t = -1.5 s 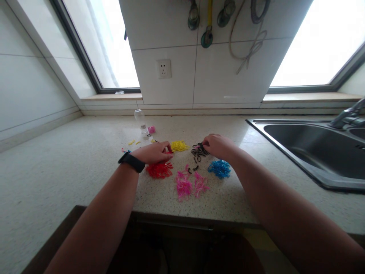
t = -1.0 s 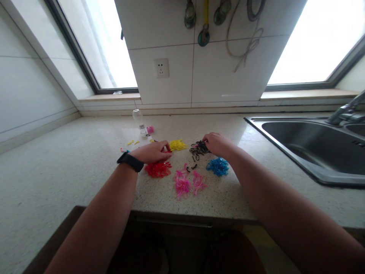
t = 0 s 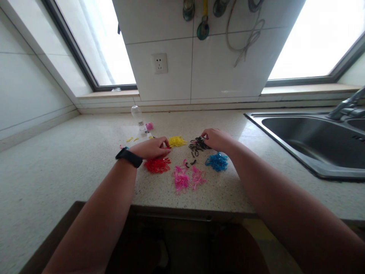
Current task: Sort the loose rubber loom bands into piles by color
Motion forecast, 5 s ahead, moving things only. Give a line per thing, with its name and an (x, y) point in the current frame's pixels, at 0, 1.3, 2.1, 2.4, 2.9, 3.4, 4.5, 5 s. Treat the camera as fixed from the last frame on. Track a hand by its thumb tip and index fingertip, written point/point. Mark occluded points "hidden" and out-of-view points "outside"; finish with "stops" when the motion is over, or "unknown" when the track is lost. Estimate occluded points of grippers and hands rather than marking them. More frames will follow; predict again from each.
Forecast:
right hand: (206, 141)/(202, 137) (201, 138)/(202, 140) (203, 140)/(202, 141) (202, 140)/(202, 141) (202, 141)/(202, 141) (201, 142)/(199, 142) (200, 143)/(198, 143) (198, 145)/(197, 144)

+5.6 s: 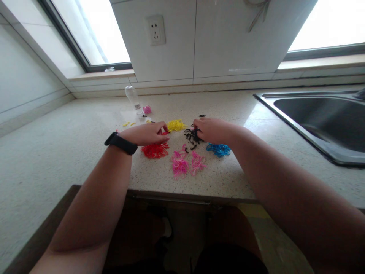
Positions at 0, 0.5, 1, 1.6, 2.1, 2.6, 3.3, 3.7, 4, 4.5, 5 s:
bunch of black loom bands: (193, 135) (192, 136) (192, 137) (191, 140) (190, 141) (189, 143) (189, 144) stops
right hand: (196, 131)/(195, 130) (196, 133)/(194, 130) (196, 134)/(193, 131) (195, 136)/(192, 134) (193, 138)/(190, 135) (192, 140)/(189, 137) stops

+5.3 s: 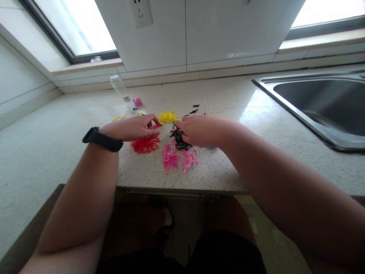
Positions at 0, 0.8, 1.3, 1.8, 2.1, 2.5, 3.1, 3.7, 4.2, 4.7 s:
bunch of black loom bands: (180, 139) (178, 147) (178, 149) stops
right hand: (182, 134)/(180, 131) (183, 141)/(178, 139) (180, 143)/(177, 140) (180, 142)/(176, 139) (178, 140)/(176, 138) (178, 139)/(175, 137) (179, 137)/(176, 137) (179, 137)/(176, 139) (176, 136)/(175, 137) (174, 136)/(174, 137)

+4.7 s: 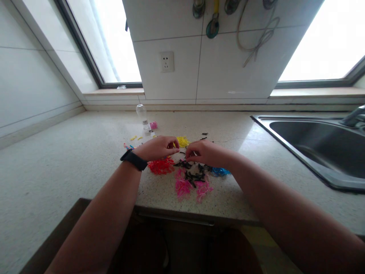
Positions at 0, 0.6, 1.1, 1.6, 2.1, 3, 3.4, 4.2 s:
left hand: (179, 151)/(178, 150) (186, 156)/(184, 156) (185, 150)/(183, 150) stops
right hand: (189, 161)/(188, 161) (185, 154)/(186, 154) (187, 148)/(188, 149) (190, 143)/(189, 142) (189, 145)/(188, 144) (191, 147)/(189, 146) (191, 146)/(187, 144) (194, 148)/(187, 144)

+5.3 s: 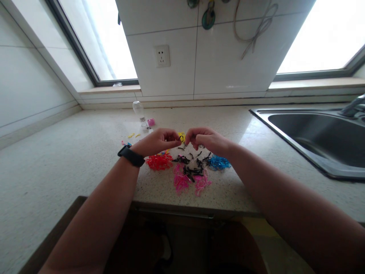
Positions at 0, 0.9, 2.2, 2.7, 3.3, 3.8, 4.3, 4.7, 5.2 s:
single black loom band: (182, 139) (181, 138) (181, 138) (182, 138) (181, 139) (182, 139) (181, 142) (182, 146) (185, 145)
left hand: (182, 144)/(179, 145) (182, 144)/(179, 146) (182, 144)/(179, 146) (181, 145)/(179, 146) (181, 145)/(179, 146) (181, 145)/(178, 147) (180, 147)/(177, 148) (180, 149)/(178, 150) (178, 152)/(177, 152)
right hand: (195, 144)/(187, 145) (197, 146)/(188, 148) (192, 150)/(184, 153) (191, 151)/(184, 154) (188, 151)/(183, 155) (189, 156)/(181, 159) (188, 160)/(182, 164) (188, 163)/(183, 167) (188, 165)/(184, 169)

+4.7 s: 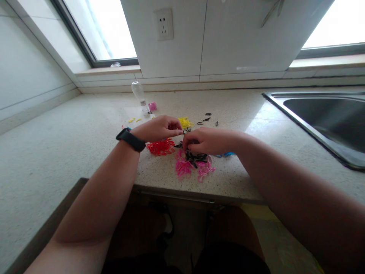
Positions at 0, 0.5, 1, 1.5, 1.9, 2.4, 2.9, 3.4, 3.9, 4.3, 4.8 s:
left hand: (183, 134)/(181, 136) (181, 137)/(180, 137) (180, 138)/(179, 138) stops

